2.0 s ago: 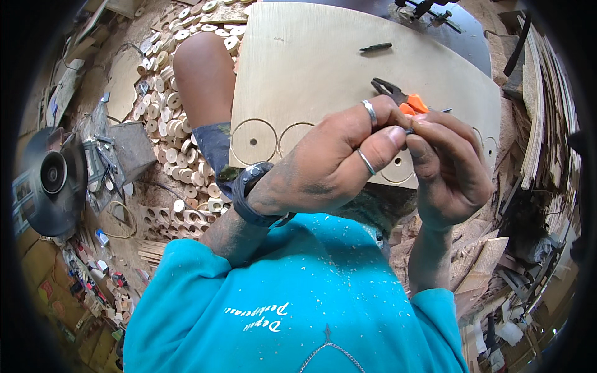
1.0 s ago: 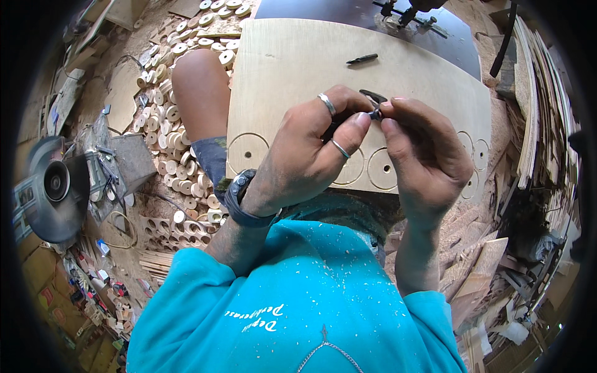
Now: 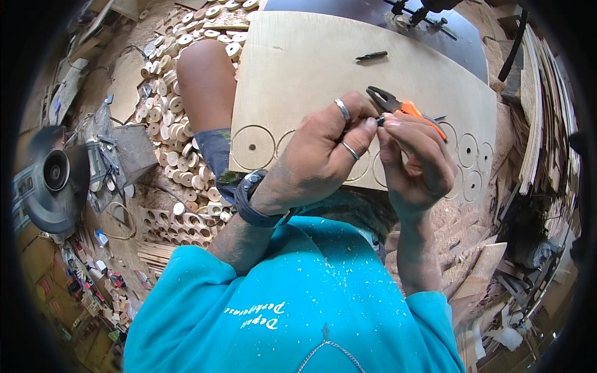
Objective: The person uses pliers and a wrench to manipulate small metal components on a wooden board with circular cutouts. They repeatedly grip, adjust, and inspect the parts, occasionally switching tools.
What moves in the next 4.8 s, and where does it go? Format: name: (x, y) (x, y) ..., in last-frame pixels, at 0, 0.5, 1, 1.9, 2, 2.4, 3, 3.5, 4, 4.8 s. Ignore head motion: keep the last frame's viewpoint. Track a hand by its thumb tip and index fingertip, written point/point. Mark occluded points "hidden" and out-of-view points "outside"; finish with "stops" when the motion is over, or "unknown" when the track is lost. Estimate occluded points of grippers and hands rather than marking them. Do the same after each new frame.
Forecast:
orange-handled pliers: (407, 110) (407, 110) (407, 110) (393, 124) (408, 133) (377, 128) (375, 129) (418, 129) (384, 132) (388, 121)
small black cylindrical metal part: (380, 121) (364, 112) (353, 111) (358, 108) (358, 107) (352, 106) (359, 108) (365, 110) (360, 108) (365, 111)
left hand: (369, 123)/(376, 127) (356, 119)/(365, 102) (342, 117)/(350, 104) (348, 117)/(356, 102) (348, 116)/(355, 101) (348, 115)/(355, 100) (349, 119)/(357, 105) (352, 117)/(359, 102) stops
right hand: (380, 133)/(389, 121) (369, 124)/(396, 88) (387, 119)/(401, 85) (373, 148)/(396, 88) (372, 151)/(400, 88) (369, 145)/(386, 93) (370, 143)/(387, 90) (402, 142)/(406, 93) (397, 163)/(394, 107) (393, 149)/(377, 88)

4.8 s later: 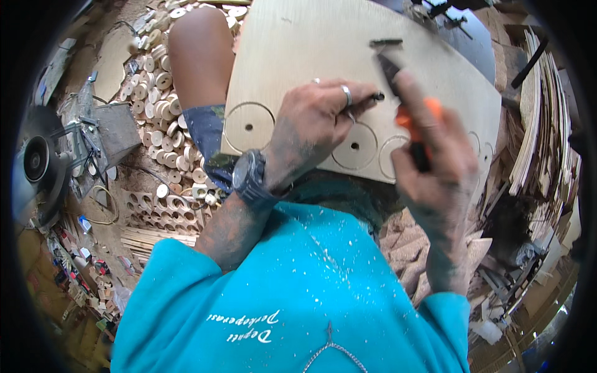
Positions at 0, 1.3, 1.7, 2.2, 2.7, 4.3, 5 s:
orange-handled pliers: (410, 112) (390, 115) (441, 113) (403, 119) (402, 117) (411, 143) (390, 128)
left hand: (366, 104)/(372, 92) (366, 105)/(371, 92) (363, 104)/(369, 91) (361, 103)/(369, 90) (363, 102)/(370, 88) (352, 103)/(364, 89) (359, 103)/(368, 90)
right hand: (407, 142)/(405, 76) (407, 141)/(409, 72) (410, 139)/(441, 72) (397, 141)/(393, 88) (405, 146)/(396, 82) (392, 148)/(407, 97) (398, 148)/(399, 89)

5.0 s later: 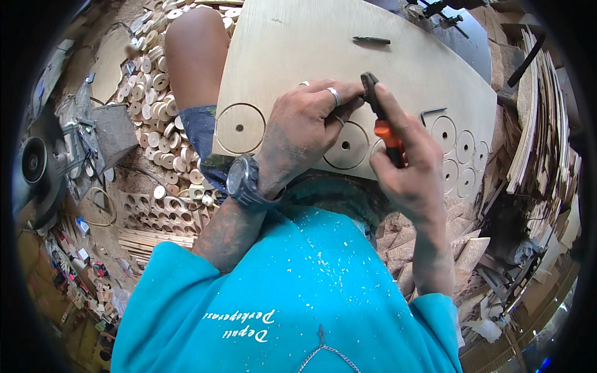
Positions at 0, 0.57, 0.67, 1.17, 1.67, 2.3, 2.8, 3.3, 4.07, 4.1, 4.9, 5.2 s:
orange-handled pliers: (384, 127) (414, 127) (409, 130) (412, 121) (394, 106) (396, 106) (386, 113) (384, 113) (385, 115) (386, 116) (389, 133) (381, 131)
left hand: (354, 102)/(362, 89) (354, 102)/(361, 89) (355, 106)/(362, 91) (351, 107)/(358, 87) (342, 104)/(353, 87) (343, 105)/(349, 92) (378, 50)/(373, 30) (355, 113)/(375, 80) (354, 108)/(375, 80) (354, 109)/(376, 82) (369, 197)/(373, 127) (378, 198)/(370, 134)
right hand: (393, 147)/(393, 87) (420, 153)/(397, 99) (414, 157)/(397, 101) (413, 138)/(408, 82) (395, 119)/(383, 73) (400, 117)/(385, 75) (385, 119)/(381, 91) (380, 117)/(381, 92) (390, 124)/(385, 92) (389, 124)/(385, 94) (375, 141)/(389, 110) (356, 126)/(379, 135)

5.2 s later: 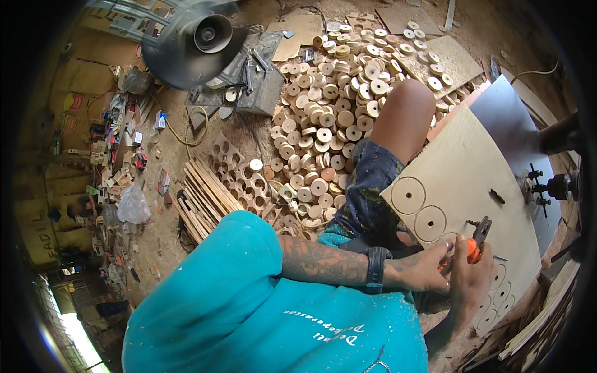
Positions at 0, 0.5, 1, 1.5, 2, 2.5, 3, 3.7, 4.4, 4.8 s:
orange-handled pliers: (472, 250) (470, 248) (464, 248) (462, 247) (461, 248) (467, 254) (465, 255) (464, 248) (460, 243) (453, 236)
silver combination wrench: (260, 60) (260, 60) (260, 60) (260, 60) (260, 60) (260, 60) (262, 62) (426, 143) (486, 226) (482, 219)
left hand: (447, 288)/(463, 248) (456, 277)/(464, 271) (458, 266)/(454, 270) (452, 265)/(457, 265) (449, 268)/(459, 262) (384, 174)/(386, 172) (258, 68)/(277, 70) (390, 147)/(404, 156) (436, 252)/(431, 264) (435, 251)/(429, 261)
right hand: (464, 239)/(467, 252) (465, 230)/(468, 256) (507, 225)/(516, 220) (486, 251)/(496, 252) (463, 248)/(467, 246) (476, 236)/(472, 240) (472, 237)/(470, 242) (463, 233)/(459, 245) (474, 231)/(457, 238) (479, 237)/(476, 246)

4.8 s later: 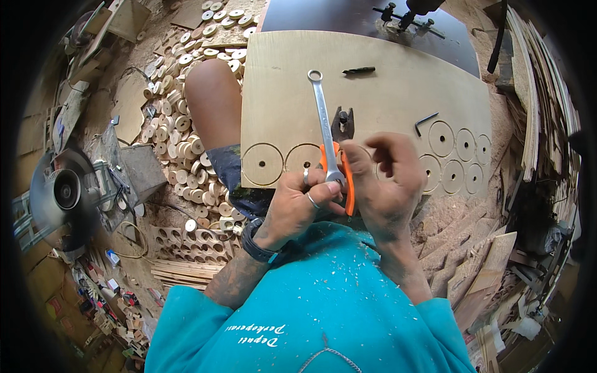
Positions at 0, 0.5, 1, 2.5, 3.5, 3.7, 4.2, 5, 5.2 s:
orange-handled pliers: (340, 155) (342, 157) (328, 153) (335, 177) (338, 172) (338, 172) (337, 173) (330, 166) (320, 160)
small black cylindrical metal part: (343, 117) (349, 122) (325, 118) (350, 137) (352, 137) (352, 139) (351, 140) (342, 130) (335, 127)
silver combination wrench: (324, 125) (374, 81) (350, 105) (339, 119) (367, 112) (345, 124) (348, 122) (394, 88) (347, 104)
left hand: (332, 186)/(338, 198) (350, 203)/(349, 188) (333, 193)/(316, 133) (313, 172)/(336, 157) (332, 163)/(347, 163) (331, 164)/(345, 163) (329, 165)/(341, 159) (317, 156)/(338, 160) (306, 148)/(331, 155)
right hand: (345, 142)/(368, 144) (381, 120)/(380, 123) (340, 133)/(330, 122) (349, 141)/(337, 129) (404, 157)/(402, 137) (399, 155)/(395, 139) (391, 152)/(390, 139) (391, 120)/(385, 121) (346, 144)/(341, 125)

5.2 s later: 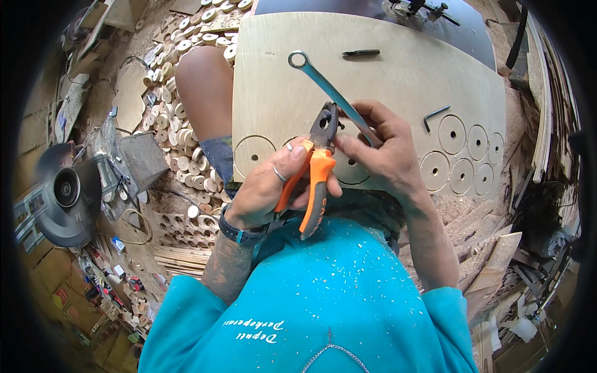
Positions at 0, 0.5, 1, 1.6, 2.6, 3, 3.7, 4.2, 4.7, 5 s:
orange-handled pliers: (315, 157) (327, 160) (334, 155) (336, 159) (331, 160) (333, 157) (329, 159) (327, 158) stops
silver combination wrench: (339, 101) (346, 86) (339, 86) (339, 84) (335, 86) (340, 81) (373, 94) (339, 106) (355, 90) (341, 102)
left hand: (299, 144)/(329, 150) (299, 143)/(332, 145) (316, 148)/(334, 135) (311, 151)/(339, 139) (335, 166)/(358, 169) (344, 159)/(357, 176) (344, 160)/(352, 181) stops
right hand: (346, 138)/(341, 116) (351, 123)/(344, 100) (344, 116)/(342, 102) (345, 112)/(342, 104) (347, 114)/(341, 104) (368, 106)/(362, 96) (392, 126)/(396, 126) (376, 123)/(388, 123) (373, 123)/(388, 127) (375, 124)/(399, 131)

